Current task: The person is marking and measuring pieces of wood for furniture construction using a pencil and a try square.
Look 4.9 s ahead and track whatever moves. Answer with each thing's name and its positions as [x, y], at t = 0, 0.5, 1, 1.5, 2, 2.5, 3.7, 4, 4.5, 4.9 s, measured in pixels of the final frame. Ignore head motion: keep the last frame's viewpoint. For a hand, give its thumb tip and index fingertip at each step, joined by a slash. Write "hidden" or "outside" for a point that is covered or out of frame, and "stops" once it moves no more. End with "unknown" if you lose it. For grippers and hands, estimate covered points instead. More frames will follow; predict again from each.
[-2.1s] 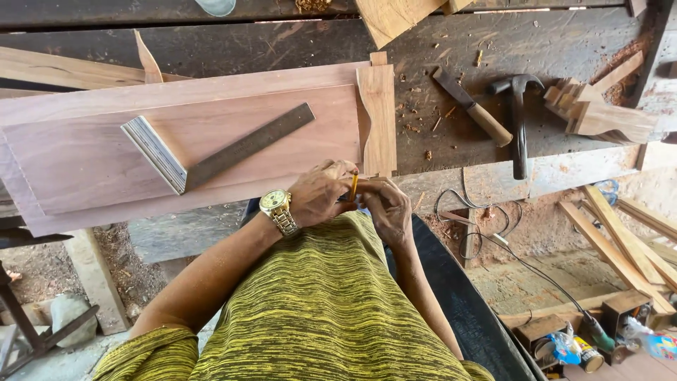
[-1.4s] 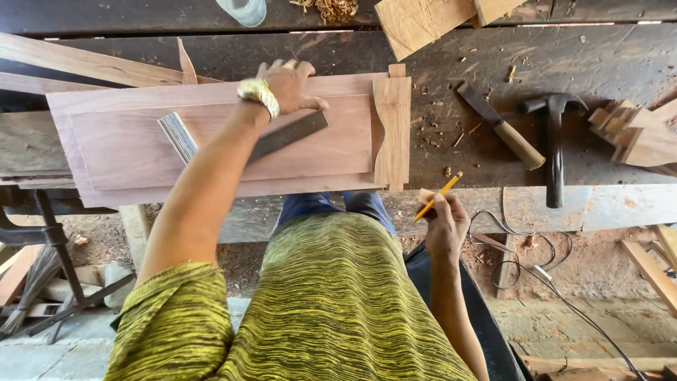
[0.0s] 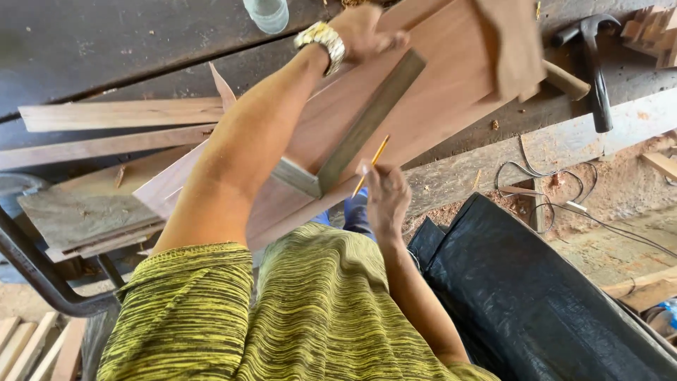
yellow pencil: [371, 165] [497, 22] [417, 84] [364, 126] [400, 98] [407, 98] [301, 151] [320, 130] [323, 140] [310, 130]
metal try square: [347, 146] [465, 142] [494, 206] [385, 137] [404, 114] [407, 112] [427, 87] stops
wooden panel with curved end rail: [354, 116] [390, 131] [450, 157] [383, 116] [397, 111] [407, 112] [411, 103] stops
small wooden block: hidden hidden hidden hidden hidden hidden [275, 167] [270, 138] [278, 149] [277, 147]
right hand: [370, 169]/[368, 165] [482, 41]/[500, 54] [436, 100]/[426, 88] [375, 127]/[377, 118] [408, 102]/[414, 95] [411, 104]/[416, 97] [306, 151]/[300, 156] [322, 134]/[319, 137] [323, 143]/[324, 142] [315, 143]/[315, 142]

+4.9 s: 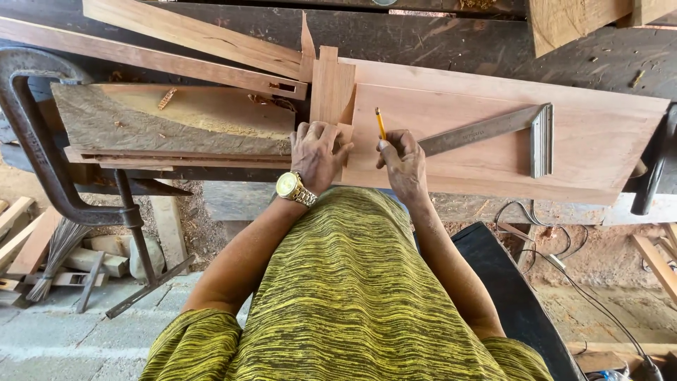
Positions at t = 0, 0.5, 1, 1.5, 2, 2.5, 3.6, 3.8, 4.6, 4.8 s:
yellow pencil: [382, 127] [378, 127] [385, 105] [387, 91] [388, 86] [386, 84] [400, 128] [394, 119] [390, 105] [389, 105]
small wooden block: [344, 133] [350, 133] [354, 114] [359, 98] [359, 93] stops
left hand: [351, 147]/[338, 137] [349, 152]/[341, 114] [350, 131]/[357, 108] [354, 111]/[348, 99] [356, 105]/[356, 89] [347, 100]/[359, 90] [352, 99]/[352, 97] [349, 101]/[357, 92] stops
right hand: [382, 142]/[382, 141] [359, 138]/[355, 139] [364, 117]/[365, 122] [368, 101]/[367, 109] [367, 96]/[368, 106] [369, 92]/[366, 106] [388, 115]/[393, 113] [381, 107]/[386, 101] [378, 96]/[381, 91] [377, 96]/[380, 92]

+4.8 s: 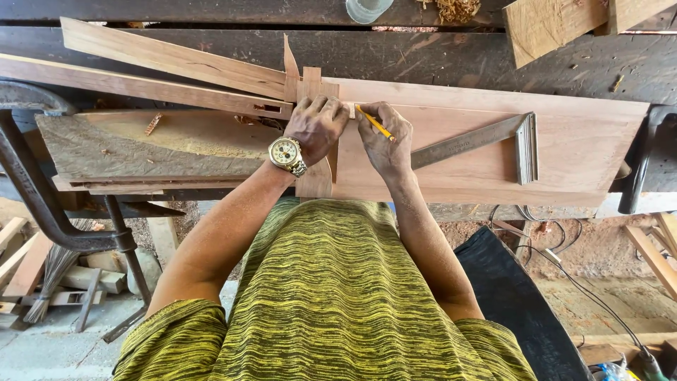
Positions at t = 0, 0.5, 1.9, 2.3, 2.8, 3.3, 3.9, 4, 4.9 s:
yellow pencil: [374, 123] [373, 124] [373, 132] [373, 134] [372, 137] [372, 138] [370, 140] stops
small wooden block: [349, 110] [349, 111] [347, 118] [348, 121] [347, 123] [346, 124] [346, 127] stops
left hand: [340, 118]/[340, 108] [339, 119]/[341, 108] [337, 127]/[339, 116] [338, 128]/[339, 119] [337, 131]/[339, 119] [337, 133]/[338, 123] [337, 136]/[338, 124] [337, 136]/[338, 125] [336, 140]/[336, 129]
right hand: [362, 115]/[365, 110] [361, 116]/[363, 110] [359, 123]/[361, 118] [357, 125]/[361, 120] [355, 126]/[360, 122] [355, 128]/[360, 125] [357, 130]/[359, 125] [356, 130]/[359, 126] [353, 135]/[356, 131]

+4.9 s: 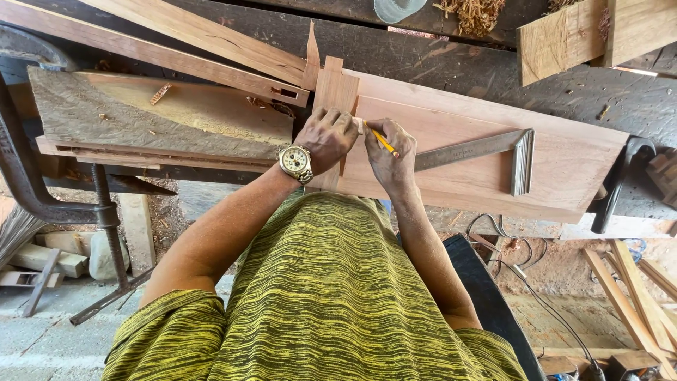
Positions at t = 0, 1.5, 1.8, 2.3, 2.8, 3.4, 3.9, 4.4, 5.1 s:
yellow pencil: [382, 141] [372, 145] [385, 148] [366, 152] [366, 152] [390, 152] [380, 143] [386, 137] [387, 123]
small wooden block: [358, 126] [347, 132] [346, 132] [345, 132] [344, 132] [348, 125] [348, 125] [354, 118] [360, 104]
left hand: [349, 134]/[350, 123] [339, 138]/[340, 129] [338, 138]/[339, 131] [335, 140]/[342, 129] [344, 136]/[342, 151] [350, 129]/[353, 142] [350, 127]/[352, 139] [355, 120]/[357, 134] [359, 105]/[362, 119]
right hand: [368, 129]/[371, 126] [358, 135]/[361, 132] [371, 136]/[372, 132] [349, 146]/[354, 137] [352, 145]/[353, 136] [374, 135]/[374, 123] [366, 132]/[371, 130] [374, 125]/[380, 120] [375, 112]/[379, 107]

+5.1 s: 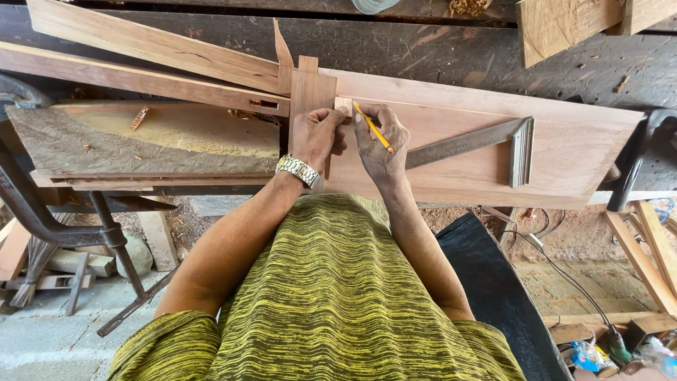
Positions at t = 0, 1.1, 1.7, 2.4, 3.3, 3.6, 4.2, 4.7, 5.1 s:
yellow pencil: [373, 127] [371, 129] [371, 132] [370, 137] [368, 143] [368, 144] [365, 147] [364, 150] [361, 151]
small wooden block: [344, 107] [343, 107] [342, 112] [341, 116] [339, 120] [339, 123] [336, 126] [335, 129] [333, 131]
left hand: [343, 109]/[349, 122] [342, 110]/[347, 122] [342, 114]/[347, 126] [341, 119]/[346, 131] [339, 125]/[343, 137] [338, 128]/[341, 138] [336, 130]/[339, 142] [334, 133]/[337, 144] [333, 134]/[336, 146]
right hand: [360, 117]/[364, 110] [358, 117]/[360, 111] [358, 120]/[360, 115] [356, 126]/[359, 119] [355, 131]/[357, 124] [354, 133]/[356, 126] [352, 135]/[354, 129] [349, 139]/[352, 133] [347, 140]/[350, 134]

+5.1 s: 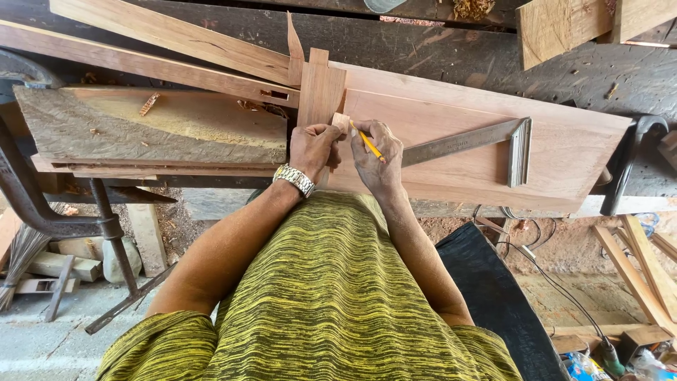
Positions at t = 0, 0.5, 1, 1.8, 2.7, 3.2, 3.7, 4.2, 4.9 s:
small wooden block: [341, 124] [340, 124] [339, 126] [338, 128] [336, 131] [335, 133] stops
left hand: [340, 127]/[343, 139] [340, 128]/[341, 141] [339, 130]/[340, 143] [338, 132]/[340, 144] [337, 134]/[339, 148] [335, 137]/[338, 150] stops
right hand: [355, 131]/[358, 126] [353, 132]/[357, 127] [352, 134]/[355, 128] [351, 136]/[354, 130] [350, 139]/[352, 133] stops

